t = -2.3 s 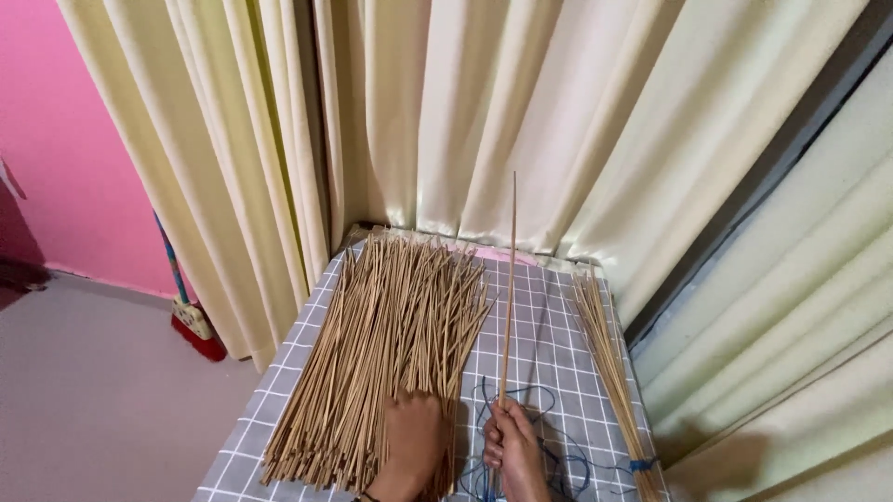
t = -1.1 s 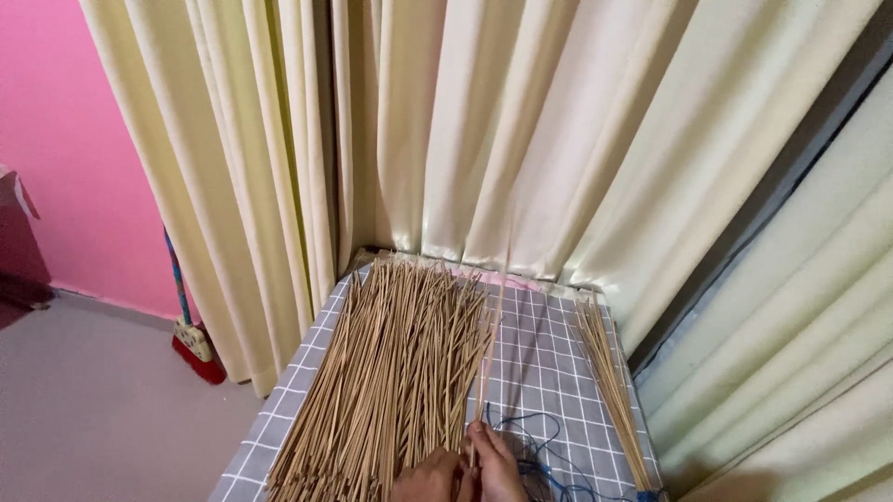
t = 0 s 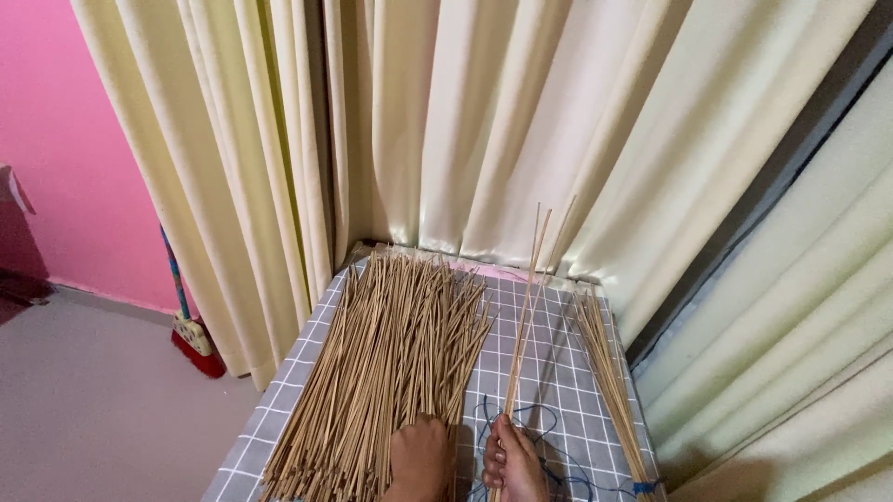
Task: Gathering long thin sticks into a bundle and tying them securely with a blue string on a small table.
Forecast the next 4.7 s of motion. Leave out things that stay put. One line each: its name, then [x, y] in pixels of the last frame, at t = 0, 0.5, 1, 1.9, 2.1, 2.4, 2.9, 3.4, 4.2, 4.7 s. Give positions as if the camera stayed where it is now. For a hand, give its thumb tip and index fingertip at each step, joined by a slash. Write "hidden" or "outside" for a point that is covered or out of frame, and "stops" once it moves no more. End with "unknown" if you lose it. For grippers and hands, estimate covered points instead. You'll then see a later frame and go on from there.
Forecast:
bunch of long thin sticks: [519, 357] [505, 362] [538, 384] [530, 367] [524, 366] [518, 364] [508, 355] [502, 358] [534, 358] [531, 358]
left hand: [441, 448]/[429, 451] [469, 443]/[462, 452] [462, 453]/[463, 439] [448, 472]/[433, 462] [434, 463]/[430, 453] [434, 437]/[434, 443] [423, 433]/[415, 438] [468, 449]/[463, 461] [435, 464]/[431, 440] [446, 430]/[437, 432]
right hand: [502, 413]/[494, 437] [478, 415]/[475, 431] [509, 415]/[504, 425] [502, 419]/[493, 432] [497, 421]/[488, 436] [491, 420]/[484, 434] [484, 421]/[478, 436] [476, 417]/[469, 428] [506, 419]/[494, 432] [500, 421]/[490, 436]

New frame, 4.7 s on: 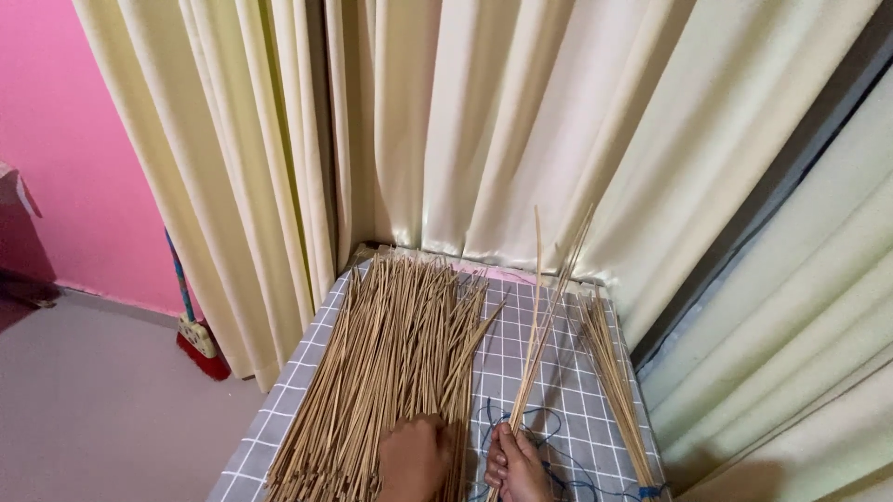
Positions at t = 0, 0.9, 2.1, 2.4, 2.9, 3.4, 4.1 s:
bunch of long thin sticks: [534, 360] [506, 358] [533, 355] [523, 362] [501, 357] [566, 343] [552, 349]
left hand: [450, 433]/[440, 435] [484, 430]/[487, 425] [466, 459]/[464, 457] [469, 442]/[466, 459] [490, 468]/[475, 477] [477, 451]/[469, 448] [454, 475]/[439, 469]
right hand: [504, 423]/[493, 438] [483, 442]/[481, 438] [510, 429]/[505, 430] [498, 427]/[496, 440] [482, 424]/[483, 439] [521, 414]/[515, 421] [519, 419]/[515, 433]

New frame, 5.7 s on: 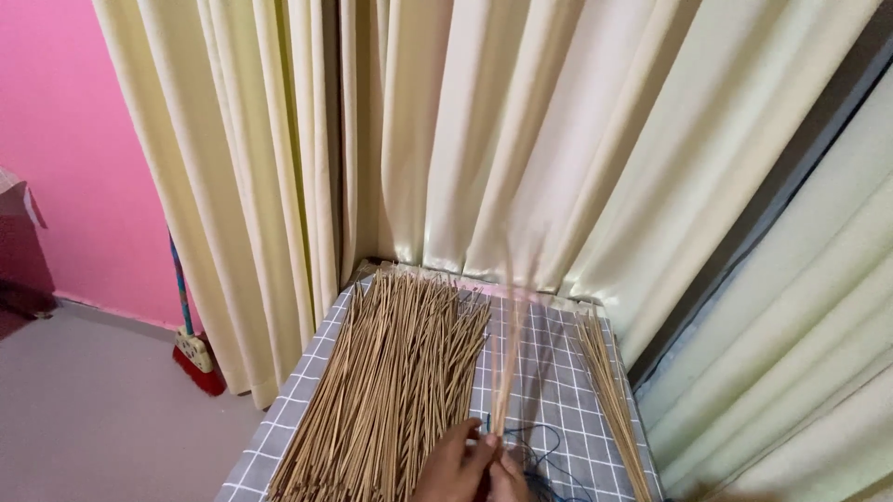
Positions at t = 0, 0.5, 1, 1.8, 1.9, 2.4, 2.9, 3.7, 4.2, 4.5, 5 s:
bunch of long thin sticks: [508, 370] [487, 366] [502, 380] [518, 369] [519, 367] [504, 369] [502, 372] [508, 371] [506, 372] [502, 372] [487, 368]
left hand: [493, 435]/[482, 419] [494, 420]/[497, 439] [479, 402]/[485, 413] [460, 482]/[436, 470] [465, 463]/[448, 471] [489, 442]/[485, 457] [476, 439]/[483, 437] [412, 445]/[411, 430] [413, 442]/[402, 446] [446, 419]/[449, 430] [477, 413]/[482, 418]

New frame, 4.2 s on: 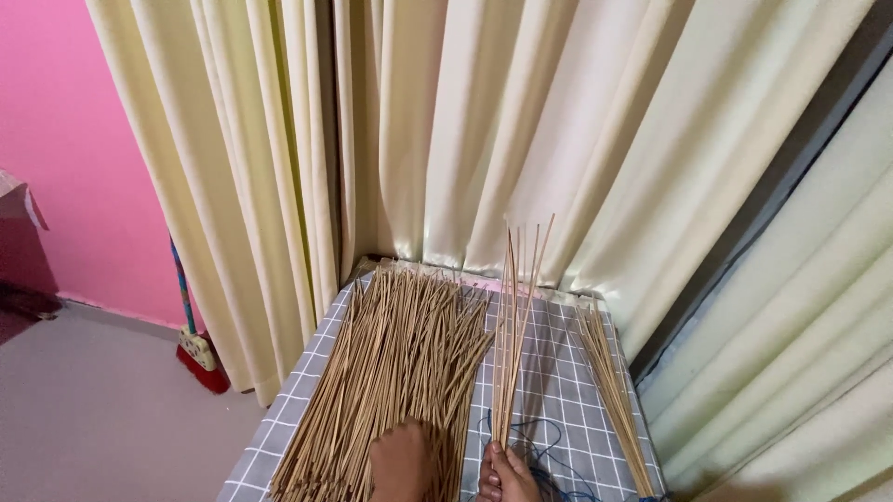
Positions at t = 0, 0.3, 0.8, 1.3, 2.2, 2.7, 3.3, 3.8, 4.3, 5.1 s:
bunch of long thin sticks: [508, 367] [504, 367] [488, 364] [508, 366] [501, 360] [486, 357] [486, 358] [507, 360] [505, 361] [495, 361]
left hand: [415, 439]/[405, 443] [448, 416]/[451, 426] [478, 409]/[483, 414] [439, 405]/[440, 400] [429, 435]/[422, 452] [452, 424]/[438, 455] [471, 431]/[465, 442] [441, 418]/[451, 416] [407, 434]/[394, 437] [408, 439]/[390, 437]
right hand: [494, 441]/[490, 458] [486, 440]/[482, 460] [470, 444]/[459, 435] [490, 439]/[482, 446] [486, 435]/[490, 465] [475, 430]/[475, 465] [476, 427]/[455, 421] [491, 434]/[481, 455] [484, 437]/[484, 449] [478, 434]/[485, 468]

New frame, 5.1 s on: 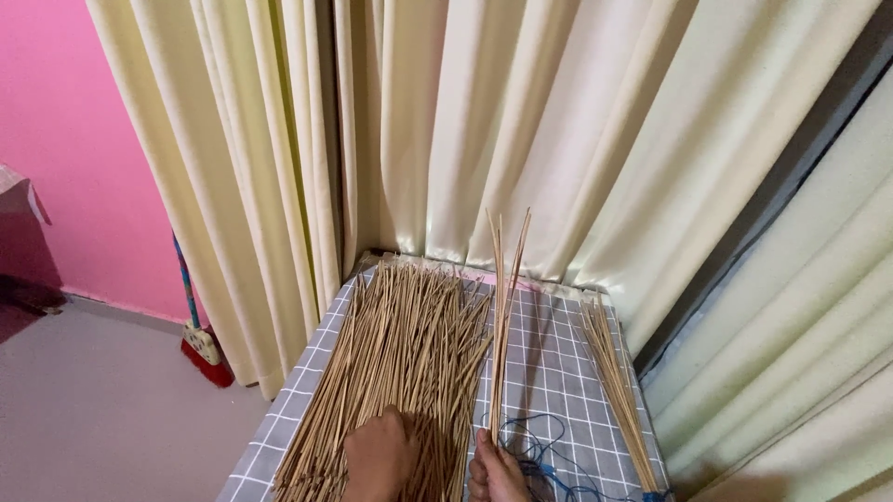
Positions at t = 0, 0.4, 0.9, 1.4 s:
bunch of long thin sticks: [498, 357] [494, 358] [479, 361] [470, 361]
left hand: [412, 435]/[394, 433] [407, 441]/[393, 444] [400, 444]/[380, 470] [447, 438]/[445, 443]
right hand: [481, 430]/[489, 464] [475, 430]/[486, 465] [467, 432]/[476, 468] [454, 428]/[438, 435]

